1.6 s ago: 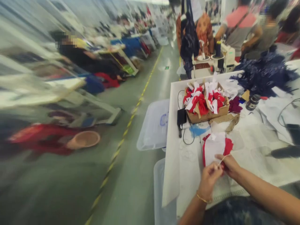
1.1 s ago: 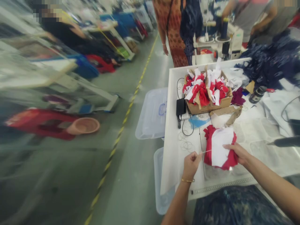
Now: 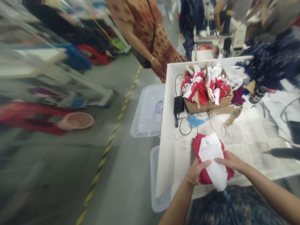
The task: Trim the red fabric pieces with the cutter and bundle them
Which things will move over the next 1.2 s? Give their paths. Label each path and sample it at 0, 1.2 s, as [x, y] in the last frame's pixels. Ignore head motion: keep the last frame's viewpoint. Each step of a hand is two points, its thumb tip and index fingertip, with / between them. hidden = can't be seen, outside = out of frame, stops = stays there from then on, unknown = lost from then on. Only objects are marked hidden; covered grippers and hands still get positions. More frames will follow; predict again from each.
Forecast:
red fabric stack with white paper top: [212, 160] [185, 137]
left hand: [212, 159]/[211, 150] [200, 151]/[195, 145]
right hand: [214, 159]/[212, 157] [227, 130]/[228, 128]

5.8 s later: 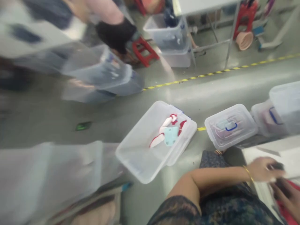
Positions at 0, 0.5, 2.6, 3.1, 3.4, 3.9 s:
black marker pen: [280, 179] outside outside outside outside outside
left hand: [282, 177]/[279, 172] [288, 179]/[290, 178] outside/[295, 194] outside outside outside

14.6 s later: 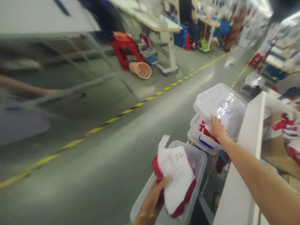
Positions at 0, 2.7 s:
left hand: [173, 177]/[173, 170] [210, 146]/[212, 142]
right hand: [211, 129]/[212, 116] [222, 145]/[221, 138]

